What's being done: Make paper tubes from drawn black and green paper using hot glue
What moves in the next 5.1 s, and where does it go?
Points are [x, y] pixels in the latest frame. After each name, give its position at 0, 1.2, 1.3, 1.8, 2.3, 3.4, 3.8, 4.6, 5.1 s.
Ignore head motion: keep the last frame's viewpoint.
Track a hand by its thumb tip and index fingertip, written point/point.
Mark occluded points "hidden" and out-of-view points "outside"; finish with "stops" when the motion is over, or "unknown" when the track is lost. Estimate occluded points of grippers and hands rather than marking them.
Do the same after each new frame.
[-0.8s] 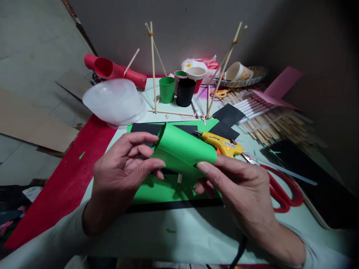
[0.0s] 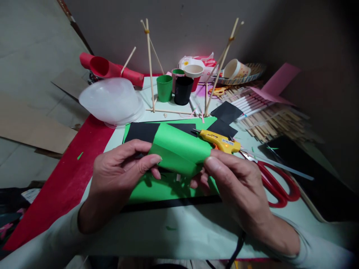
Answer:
green paper tube: [179, 151] [175, 144] [169, 145] [162, 137] [173, 145] [165, 154] [164, 152] [173, 149] [169, 148]
left hand: [160, 157]/[156, 153] [168, 156]/[157, 141] [170, 160]/[158, 144] [159, 143]/[141, 145] [168, 153]/[158, 152] [157, 151]/[149, 126] [161, 153]/[148, 127] [147, 148]/[142, 138] [154, 155]/[152, 161]
right hand: [199, 159]/[196, 182] [189, 154]/[182, 139] [185, 155]/[177, 137] [192, 144]/[198, 121] [181, 166]/[183, 164] [208, 139]/[204, 136] [178, 163]/[192, 169] [190, 152]/[197, 166] [183, 156]/[190, 168]

